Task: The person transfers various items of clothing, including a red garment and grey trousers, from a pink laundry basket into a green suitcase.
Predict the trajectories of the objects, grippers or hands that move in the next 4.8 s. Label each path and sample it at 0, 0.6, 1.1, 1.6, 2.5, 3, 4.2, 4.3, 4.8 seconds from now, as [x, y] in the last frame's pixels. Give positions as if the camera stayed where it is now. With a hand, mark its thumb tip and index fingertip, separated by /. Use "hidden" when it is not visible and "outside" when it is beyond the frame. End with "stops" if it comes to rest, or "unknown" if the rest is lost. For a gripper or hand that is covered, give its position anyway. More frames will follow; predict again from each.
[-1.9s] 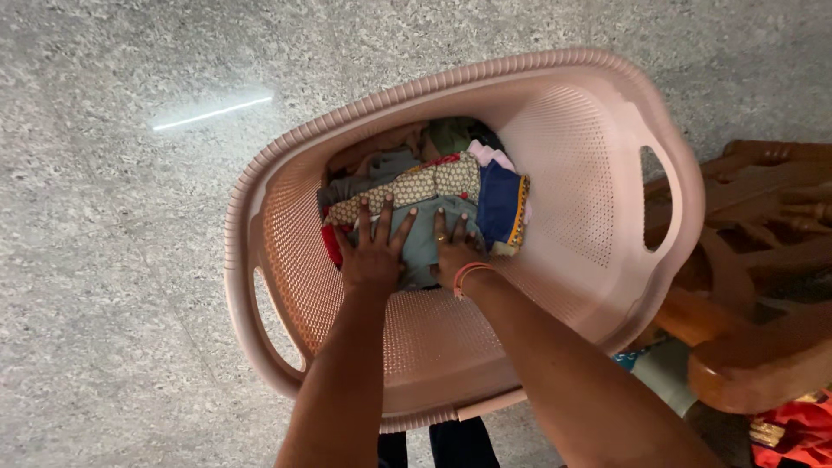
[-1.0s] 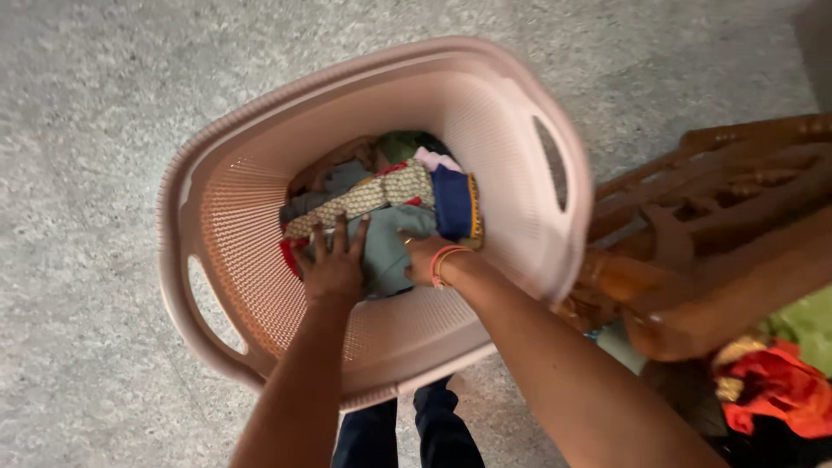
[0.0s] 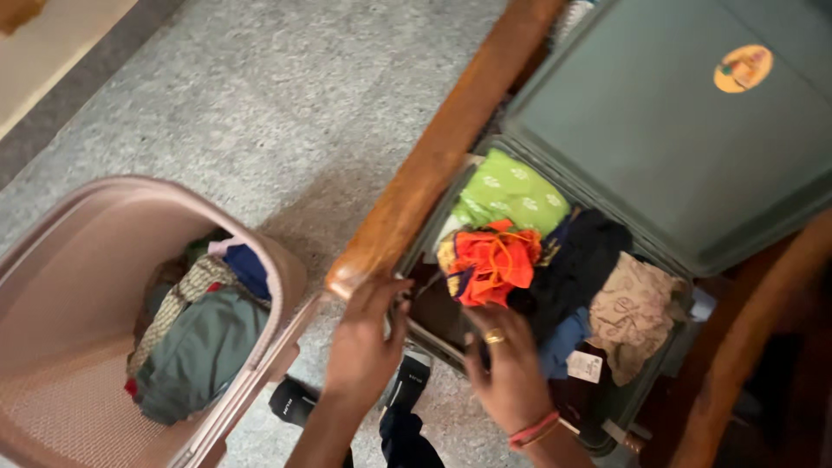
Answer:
orange-red garment with drawstring: [491, 263] [505, 252] [468, 266] [413, 339] [521, 354] [497, 437] [504, 410] [508, 406] [553, 400]
left hand: [402, 305]/[402, 279] [485, 272]/[487, 226] [446, 254]/[446, 242] [394, 311]/[374, 255] [507, 383]/[442, 152] [535, 438]/[512, 293] [505, 272]/[507, 248] [499, 246]/[504, 221] [541, 368]/[470, 312]
right hand: [467, 337]/[467, 305] [511, 318]/[520, 285] [509, 295]/[512, 272] [505, 306]/[444, 287] [562, 355]/[572, 259] [553, 424]/[558, 322] [541, 418]/[547, 365] [549, 420]/[542, 365] [576, 391]/[548, 319]

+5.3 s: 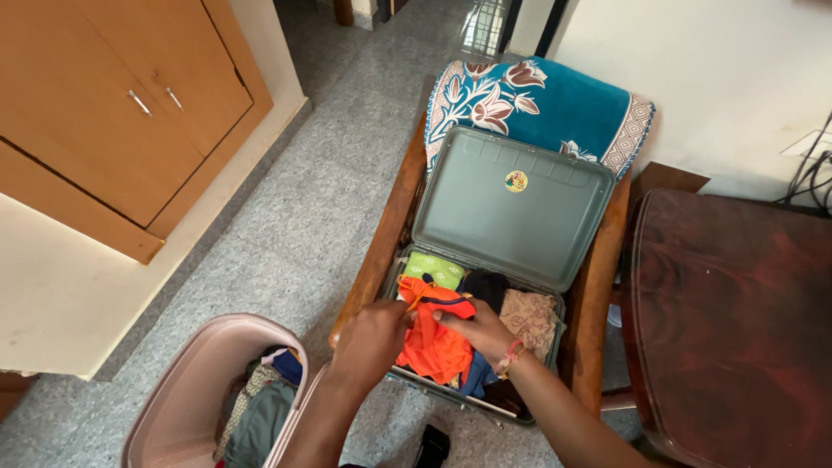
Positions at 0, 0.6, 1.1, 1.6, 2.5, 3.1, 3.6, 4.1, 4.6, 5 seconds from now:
orange-red garment with drawstring: [433, 333] [424, 356] [416, 355] [424, 330] [408, 318] [402, 347] [405, 372] [380, 380] [321, 409] [273, 448]
left hand: [413, 318]/[405, 320] [448, 304]/[441, 300] [396, 307]/[396, 290] [387, 329]/[393, 330] [397, 361]/[391, 369] [401, 347]/[399, 355] [391, 361]/[393, 352] [353, 370]/[347, 351] [316, 414]/[328, 392] [280, 456]/[283, 427]
right hand: [436, 316]/[431, 312] [432, 333]/[434, 316] [433, 344]/[420, 323] [445, 317]/[429, 295] [424, 313]/[424, 282] [410, 336]/[405, 311] [409, 356]/[397, 349] [382, 376]/[375, 355] [318, 396]/[310, 379] [280, 437]/[280, 422]

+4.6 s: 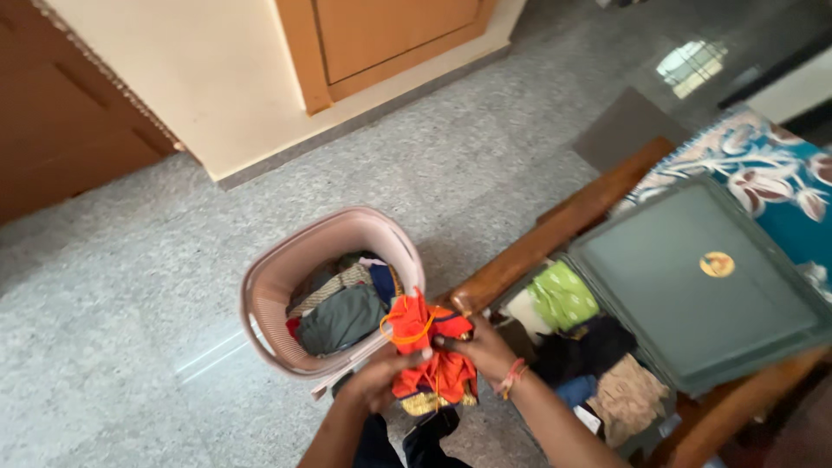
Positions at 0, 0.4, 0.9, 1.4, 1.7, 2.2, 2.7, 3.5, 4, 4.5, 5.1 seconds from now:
orange-red garment with drawstring: [430, 354] [362, 354] [338, 369] [340, 323] [345, 341] [337, 318] [336, 337] [341, 341] [331, 334] [320, 331] [320, 331]
left hand: [429, 356]/[437, 340] [375, 368]/[381, 343] [345, 380]/[348, 363] [334, 334]/[334, 324] [341, 350]/[343, 345] [325, 340]/[321, 329] [329, 348]/[324, 346] [335, 353]/[324, 345] [343, 353]/[321, 338] [339, 299]/[326, 288] [511, 348]/[515, 337]
right hand: [437, 342]/[431, 322] [375, 350]/[377, 336] [346, 376]/[349, 360] [344, 338]/[351, 329] [354, 327]/[355, 326] [342, 347]/[342, 343] [352, 358]/[352, 358] [355, 356]/[356, 353] [354, 360]/[349, 340] [373, 319]/[370, 292] [526, 362]/[531, 342]

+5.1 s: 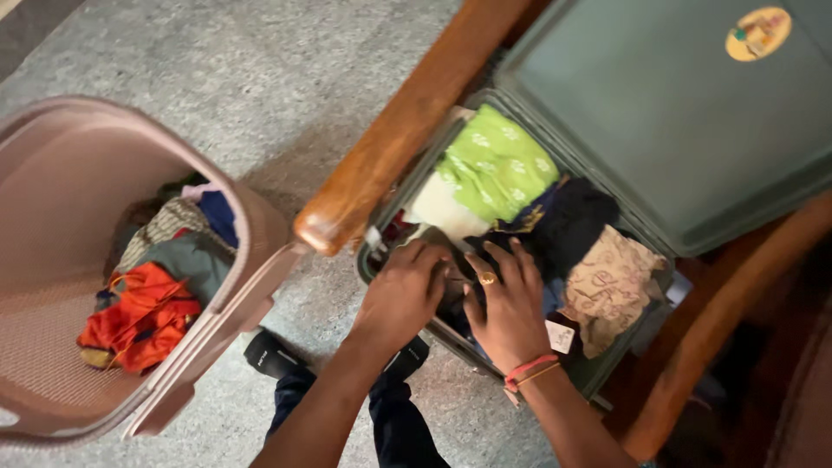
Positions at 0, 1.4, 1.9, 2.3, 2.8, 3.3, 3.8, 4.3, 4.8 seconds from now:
olive-grey trousers with cream cuffs: [445, 263] [461, 330] outside outside outside outside outside outside [176, 414]
left hand: [437, 274]/[442, 255] outside unknown
right hand: [466, 288]/[469, 254] [581, 366]/[514, 187] unknown

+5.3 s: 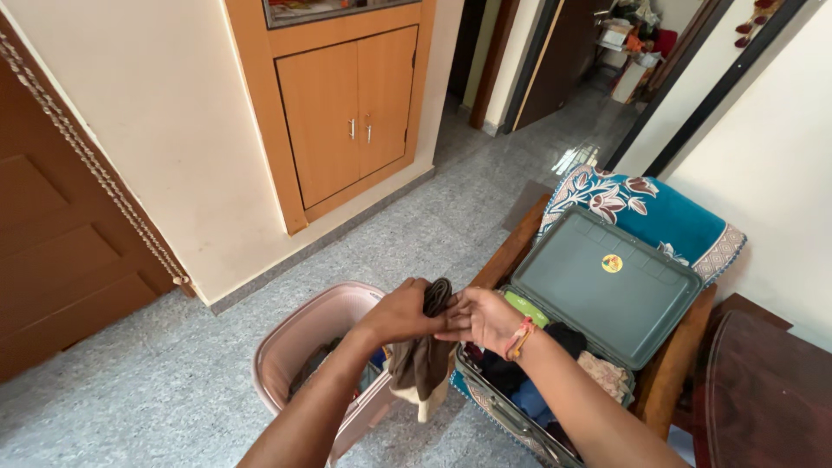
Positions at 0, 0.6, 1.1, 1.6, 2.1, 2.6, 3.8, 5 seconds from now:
olive-grey trousers with cream cuffs: [422, 354] [440, 347] [477, 339] [437, 355] [436, 339] [439, 334] [494, 332] [491, 326]
left hand: [440, 318]/[425, 293] [475, 291]/[448, 269] [411, 268]/[408, 233] [341, 304]/[339, 278] [334, 304]/[330, 274] [340, 295]/[334, 271] [446, 313]/[434, 323] [436, 293]/[429, 285]
right hand: [459, 300]/[444, 309] [395, 396]/[388, 388] [457, 354]/[465, 335] [483, 357]/[466, 338] [514, 336]/[493, 316] [521, 328]/[501, 310] [492, 317]/[471, 300] [548, 317]/[523, 299]

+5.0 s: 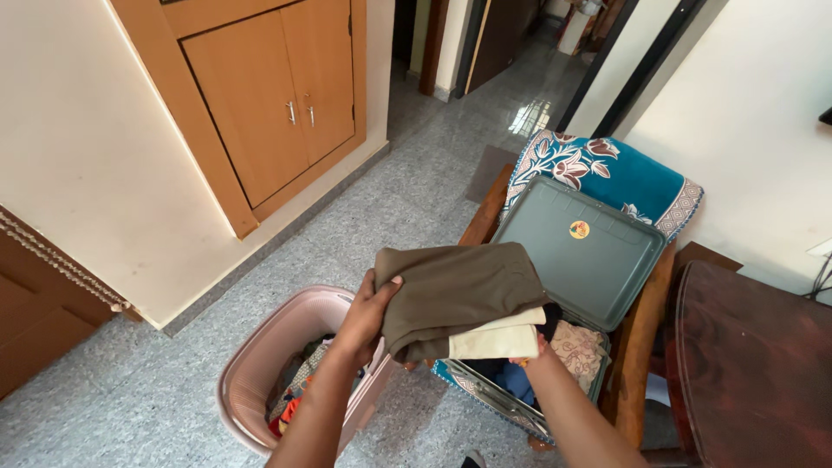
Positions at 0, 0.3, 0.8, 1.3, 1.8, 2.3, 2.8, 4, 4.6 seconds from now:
olive-grey trousers with cream cuffs: [459, 302] [448, 300] [413, 337] [423, 343] [420, 342] [393, 319] [394, 310] [362, 352] [293, 358]
left hand: [398, 279]/[391, 268] [388, 279]/[379, 267] [376, 317]/[372, 310] [437, 342]/[406, 297] [410, 342]/[385, 313] [380, 346]/[388, 338] [391, 328]/[385, 321] [307, 407]/[285, 391] [270, 407]/[258, 402]
right hand: [515, 285]/[489, 268] [527, 274]/[491, 263] [468, 307]/[447, 305] [441, 318]/[418, 320] [436, 332]/[426, 325] [414, 313]/[401, 303] [407, 308]/[401, 300] [365, 358]/[371, 344] [319, 358]/[294, 343]

